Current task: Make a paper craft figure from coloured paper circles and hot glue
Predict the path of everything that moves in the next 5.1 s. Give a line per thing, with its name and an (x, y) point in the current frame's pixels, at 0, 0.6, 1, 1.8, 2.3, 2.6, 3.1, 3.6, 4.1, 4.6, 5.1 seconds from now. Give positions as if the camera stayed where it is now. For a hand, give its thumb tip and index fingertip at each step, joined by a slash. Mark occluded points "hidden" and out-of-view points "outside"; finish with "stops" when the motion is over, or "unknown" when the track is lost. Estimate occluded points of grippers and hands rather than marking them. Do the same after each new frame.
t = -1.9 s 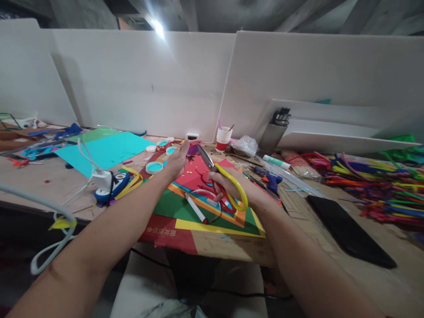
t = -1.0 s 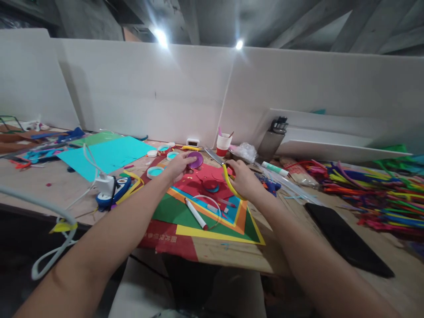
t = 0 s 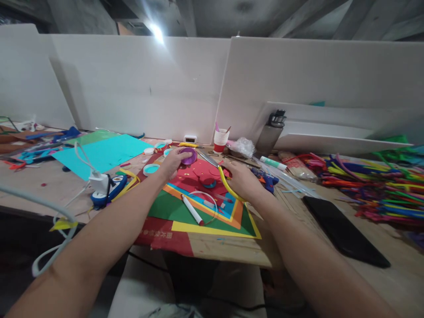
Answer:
scissors with yellow and red handles: (220, 169) (219, 170) (218, 171) (218, 171) (218, 171) (217, 173) (224, 169) (226, 162) (219, 167) (218, 180) (219, 180)
purple paper circle: (188, 156) (188, 158) (190, 159) (190, 161) (190, 160) (189, 162) (193, 157) (209, 165) (191, 151) stops
left hand: (193, 154)/(193, 151) (194, 155)/(194, 154) (195, 158)/(197, 155) (194, 156)/(197, 156) (193, 156)/(195, 157) (193, 157)/(194, 158) (195, 152)/(197, 152) (211, 164)/(212, 160) (192, 146)/(191, 144) (192, 147)/(193, 143) (195, 148)/(196, 145)
right hand: (223, 175)/(217, 166) (223, 176)/(218, 168) (221, 176)/(215, 169) (221, 177)/(215, 168) (221, 177)/(215, 170) (221, 178)/(216, 172) (221, 174)/(219, 172) (213, 165)/(219, 158) (209, 171)/(213, 170) (207, 172)/(208, 185) (209, 173)/(207, 184)

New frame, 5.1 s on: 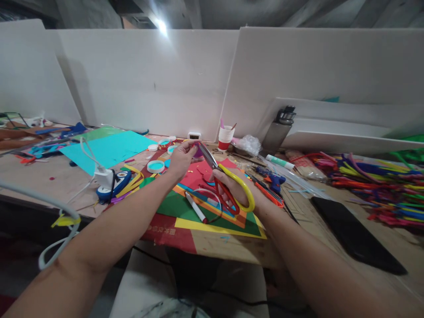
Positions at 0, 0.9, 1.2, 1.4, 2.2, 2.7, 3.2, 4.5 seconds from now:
scissors with yellow and red handles: (224, 178) (224, 178) (225, 179) (224, 179) (230, 164) (229, 166) (228, 165) (233, 168)
left hand: (199, 145)/(201, 142) (200, 145)/(202, 142) (200, 146)/(201, 142) (197, 145)/(196, 142) (200, 148)/(200, 148) (203, 152)/(203, 152) (201, 153)/(202, 152) (201, 150)/(202, 149)
right hand: (213, 171)/(211, 181) (214, 172)/(217, 186) (214, 172)/(216, 186) (212, 173)/(220, 187) (233, 168)/(229, 160) (234, 170)/(229, 160) (233, 169)/(227, 160) (235, 174)/(234, 170)

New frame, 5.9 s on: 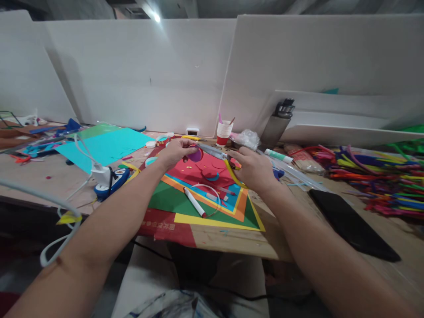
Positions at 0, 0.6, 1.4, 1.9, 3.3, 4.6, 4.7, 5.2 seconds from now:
scissors with yellow and red handles: (227, 159) (227, 158) (224, 172) (224, 172) (223, 172) (232, 162) stops
purple paper circle: (195, 154) (193, 153) (199, 140) (200, 140) (200, 141) (197, 151) stops
left hand: (198, 149)/(199, 147) (197, 147)/(199, 147) (198, 144)/(201, 135) (198, 145)/(202, 136) (198, 147)/(202, 136) (200, 146)/(202, 146) stops
right hand: (232, 162)/(228, 154) (231, 161)/(230, 155) (213, 173)/(217, 177) (213, 172)/(218, 178) (212, 172)/(219, 180) (236, 166)/(231, 157) stops

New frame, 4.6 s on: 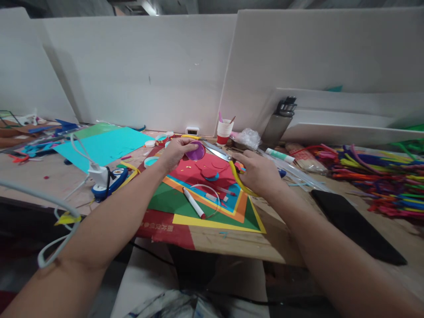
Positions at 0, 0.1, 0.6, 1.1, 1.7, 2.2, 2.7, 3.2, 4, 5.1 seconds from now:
scissors with yellow and red handles: (231, 162) (231, 161) (230, 161) (230, 162) (229, 164) (227, 166) (227, 165) (227, 165) (228, 167) (231, 170)
purple paper circle: (195, 151) (196, 151) (197, 152) (197, 153) (196, 155) (196, 157) (195, 156) (195, 156) (195, 159) (189, 164)
left hand: (199, 145)/(201, 146) (199, 145)/(201, 146) (201, 147)/(203, 147) (203, 148)/(204, 148) (202, 151)/(202, 151) (202, 154)/(201, 154) (202, 151)/(200, 150) (203, 152)/(200, 152) (203, 154)/(201, 153) (194, 159)/(193, 156)
right hand: (236, 166)/(231, 157) (236, 166)/(231, 157) (235, 165)/(231, 157) (235, 166)/(230, 158) (235, 169)/(230, 164) (234, 171)/(231, 168) (232, 168)/(229, 163) (233, 170)/(230, 167) (237, 173)/(229, 166) (236, 173)/(236, 167)

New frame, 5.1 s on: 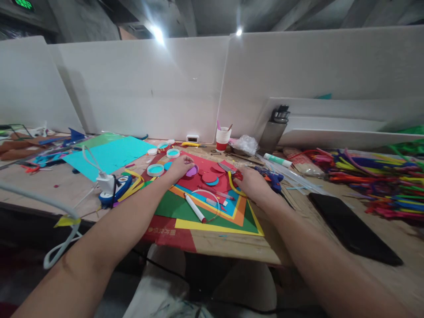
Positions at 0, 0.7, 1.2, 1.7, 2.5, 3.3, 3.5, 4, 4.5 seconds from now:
left hand: (195, 165)/(194, 163) (172, 128)/(174, 127) (129, 110)/(135, 112) (235, 202)/(245, 201) (233, 225)/(251, 220) (231, 219)/(245, 217) (231, 219)/(245, 219) (231, 219)/(243, 220) (232, 219)/(247, 222)
right hand: (236, 178)/(236, 172) (226, 171)/(224, 168) (163, 186)/(158, 185) (158, 187)/(155, 189) (133, 209)/(131, 202) (133, 207)/(130, 201) (138, 206)/(138, 205) (132, 207)/(126, 204) (136, 205)/(137, 207)

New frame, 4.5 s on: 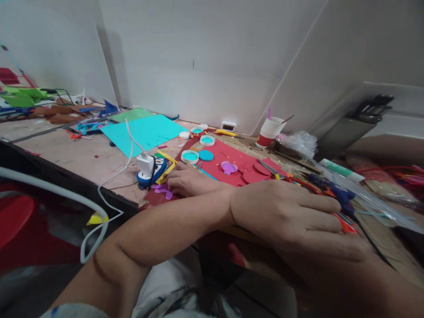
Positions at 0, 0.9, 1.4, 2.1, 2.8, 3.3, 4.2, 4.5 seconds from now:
purple paper scrap: (162, 190) (164, 194) (164, 170) (246, 142) (247, 149) (238, 162) (212, 179) (212, 179)
left hand: (326, 248)/(337, 253) (325, 237)/(317, 238) (325, 244)/(323, 244) (253, 117)/(249, 128) (261, 145)/(250, 150) (237, 167)/(228, 168) (226, 161)/(220, 162) (228, 158)/(222, 159)
right hand: (170, 189)/(171, 191) (175, 189)/(171, 190) (171, 175)/(167, 173) (246, 149)/(247, 147) (251, 153)/(251, 150) (251, 158)/(255, 158) (270, 183)/(270, 185) (277, 192)/(280, 195)

